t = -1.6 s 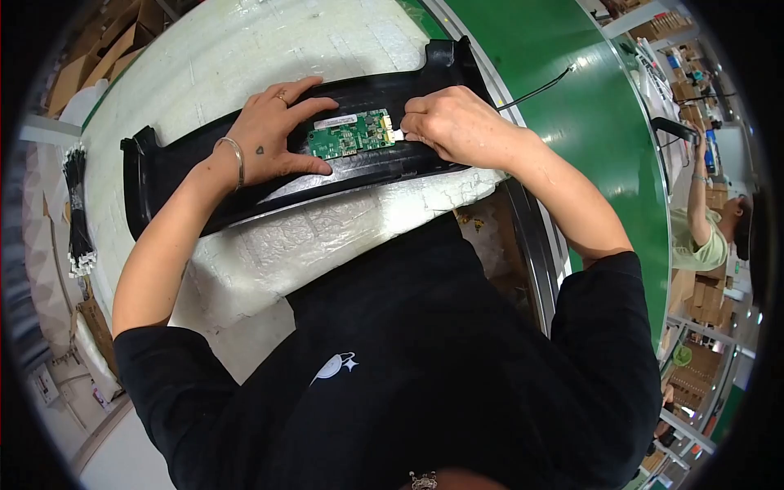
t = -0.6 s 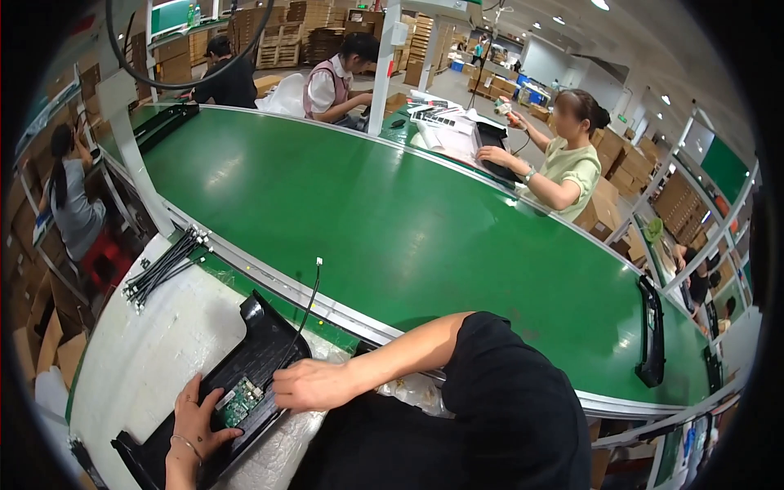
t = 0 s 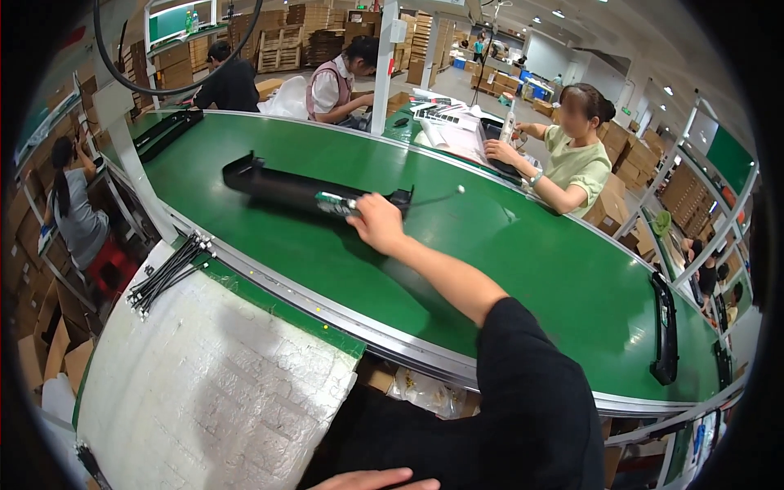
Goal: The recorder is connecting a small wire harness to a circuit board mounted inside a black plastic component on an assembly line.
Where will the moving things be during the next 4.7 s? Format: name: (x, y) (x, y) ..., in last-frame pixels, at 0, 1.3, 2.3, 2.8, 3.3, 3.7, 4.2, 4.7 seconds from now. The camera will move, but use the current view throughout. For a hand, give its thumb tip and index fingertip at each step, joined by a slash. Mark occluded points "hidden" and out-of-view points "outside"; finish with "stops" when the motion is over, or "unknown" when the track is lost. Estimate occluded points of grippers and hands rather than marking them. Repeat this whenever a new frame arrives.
black plastic housing with circuit board: (312, 194) (339, 175) stops
black wire harness with white connectors: (416, 202) hidden hidden (332, 191) stops
black wire harness with white connectors: hidden (173, 291) (209, 289) (203, 317) stops
right hand: (351, 219)/(358, 208) (169, 299)/(160, 296) (171, 310)/(171, 307) (168, 353)/(169, 350) stops

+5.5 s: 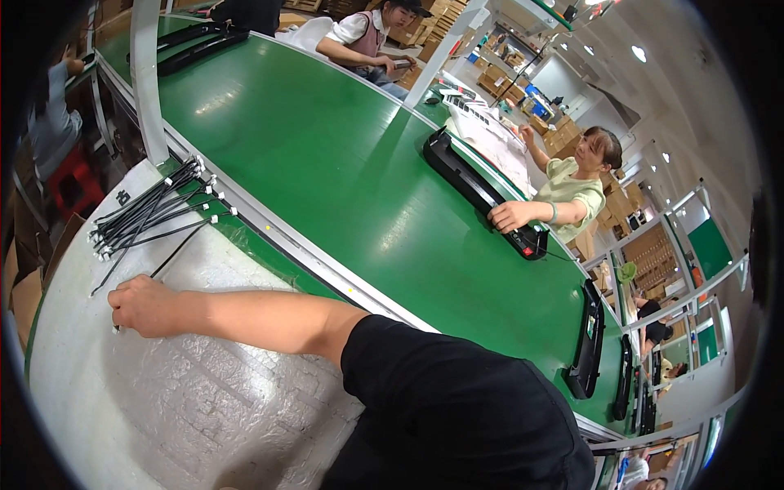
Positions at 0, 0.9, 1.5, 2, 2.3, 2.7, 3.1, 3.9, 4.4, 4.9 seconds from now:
black plastic housing with circuit board: hidden (276, 98) (297, 114) (248, 371) (244, 423) (250, 441) (250, 441) (235, 465) (221, 456) (221, 463)
black wire harness with white connectors: (167, 262) (252, 148) (299, 154) (463, 354) (408, 293) (467, 355) (438, 383) (313, 386) (280, 386) (257, 383)
right hand: (130, 325)/(128, 323) (197, 151)/(203, 147) (245, 154)/(256, 146) (386, 402)/(406, 383) (314, 342)/(310, 328) (298, 388)/(305, 386) (300, 428)/(290, 425) (263, 338)/(259, 338) (258, 359)/(253, 359) (269, 356)/(260, 360)

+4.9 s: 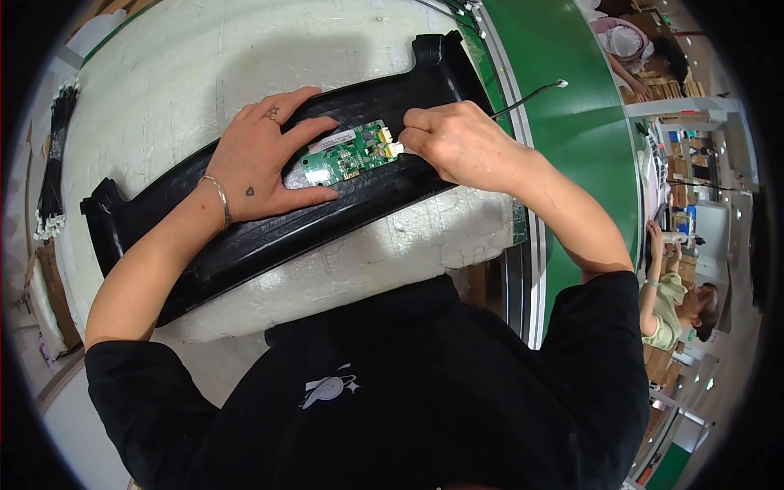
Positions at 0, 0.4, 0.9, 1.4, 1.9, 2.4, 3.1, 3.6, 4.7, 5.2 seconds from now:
black plastic housing with circuit board: (294, 178) (351, 159) (523, 218) (631, 161) (648, 137) stops
black wire harness with white connectors: (496, 115) (597, 124) (618, 208) (669, 281) (683, 232) stops
black wire harness with white connectors: hidden hidden hidden hidden hidden (424, 34) (419, 14) (417, 22) (412, 56) (405, 44)
left hand: (326, 187)/(329, 121) (310, 194)/(319, 121) (311, 178)/(340, 108) (358, 185)/(385, 140) (406, 130)/(421, 100) (400, 105)/(409, 84) (295, 14)/(310, 16) (302, 10)/(313, 15) (304, 21)/(310, 18) (309, 13)/(317, 20)
right hand: (431, 144)/(419, 139) (409, 157)/(411, 149) (420, 229)/(435, 220) (586, 179)/(597, 178) (431, 28)/(441, 4) (373, 1)/outside (369, 21)/(364, 20) (334, 27)/(345, 20) (330, 40)/(334, 30) (328, 38)/(332, 27)

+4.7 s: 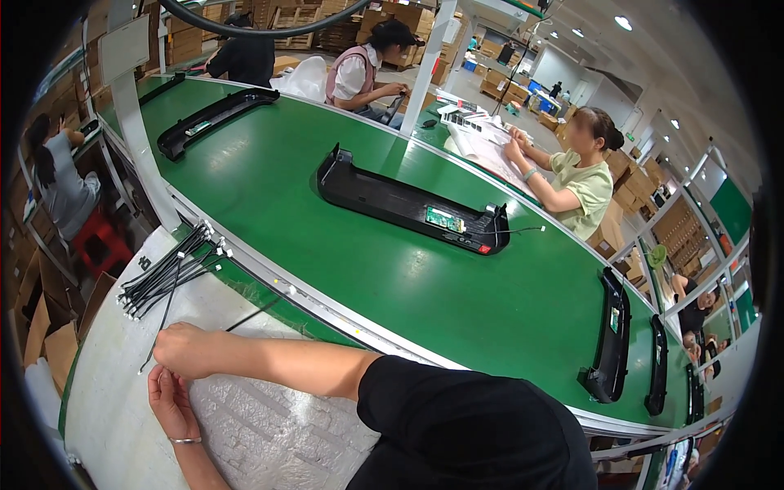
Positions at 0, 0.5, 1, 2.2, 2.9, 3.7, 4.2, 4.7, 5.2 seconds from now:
right hand: (183, 372)/(178, 363) (181, 369)/(176, 361) (180, 374)/(183, 370) (182, 372)/(179, 362) (177, 364)/(176, 358) (172, 363)/(176, 359) stops

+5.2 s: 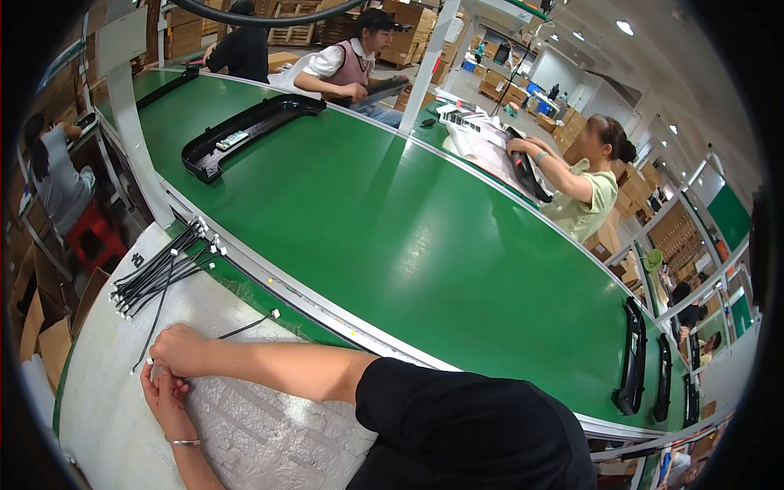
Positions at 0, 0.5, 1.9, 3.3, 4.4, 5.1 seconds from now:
black plastic housing with circuit board: (249, 132) (249, 132) (353, 177) (260, 434) (247, 482) (254, 475)
black wire harness with white connectors: (220, 338) (220, 338) (345, 213) (401, 381) (311, 384) (318, 369)
left hand: (160, 366)/(151, 356) (160, 366)/(151, 356) (173, 356)/(169, 344) (262, 434)/(271, 436) (251, 466)/(221, 443) (249, 462)/(221, 428)
right hand: (162, 364)/(169, 360) (163, 364)/(168, 359) (310, 184)/(317, 180) (280, 420)/(280, 410) (283, 389)/(280, 384) (284, 427)/(266, 415)

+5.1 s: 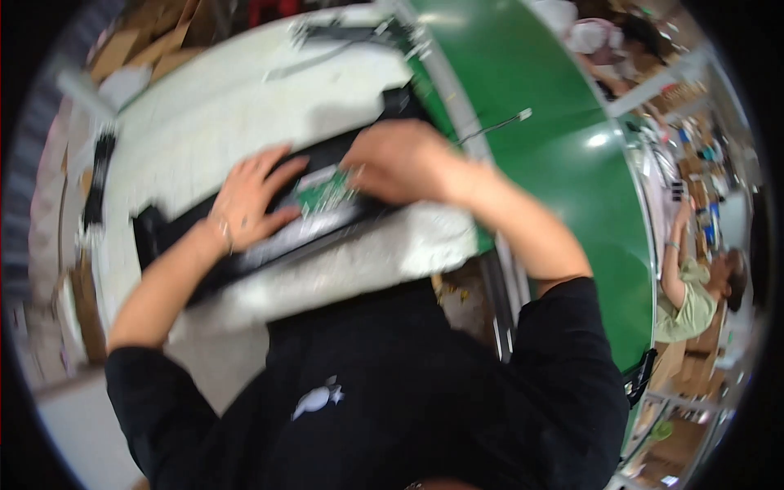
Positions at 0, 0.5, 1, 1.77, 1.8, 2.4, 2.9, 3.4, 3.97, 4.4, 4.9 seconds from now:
black plastic housing with circuit board: (294, 202) (490, 97) (553, 80) (504, 46) stops
black wire harness with white connectors: (463, 140) (616, 168) (615, 159) (574, 115) stops
black wire harness with white connectors: (337, 51) (337, 51) (337, 51) (322, 69) (320, 69) (404, 100) (364, 102) stops
left hand: (288, 212)/(298, 162) (337, 196)/(370, 153) (370, 209)/(376, 170) (391, 161)/(390, 140) (393, 161)/(392, 141) (292, 81)/(297, 74) (286, 88)/(292, 86) (284, 85)/(286, 98) (284, 83)/(287, 101) stops
right hand: (358, 197)/(353, 176) (504, 163)/(521, 160) (542, 105)/(553, 106) (307, 73)/(297, 58) (297, 74)/(288, 60) (336, 76)/(339, 79) (306, 93)/(311, 92) stops

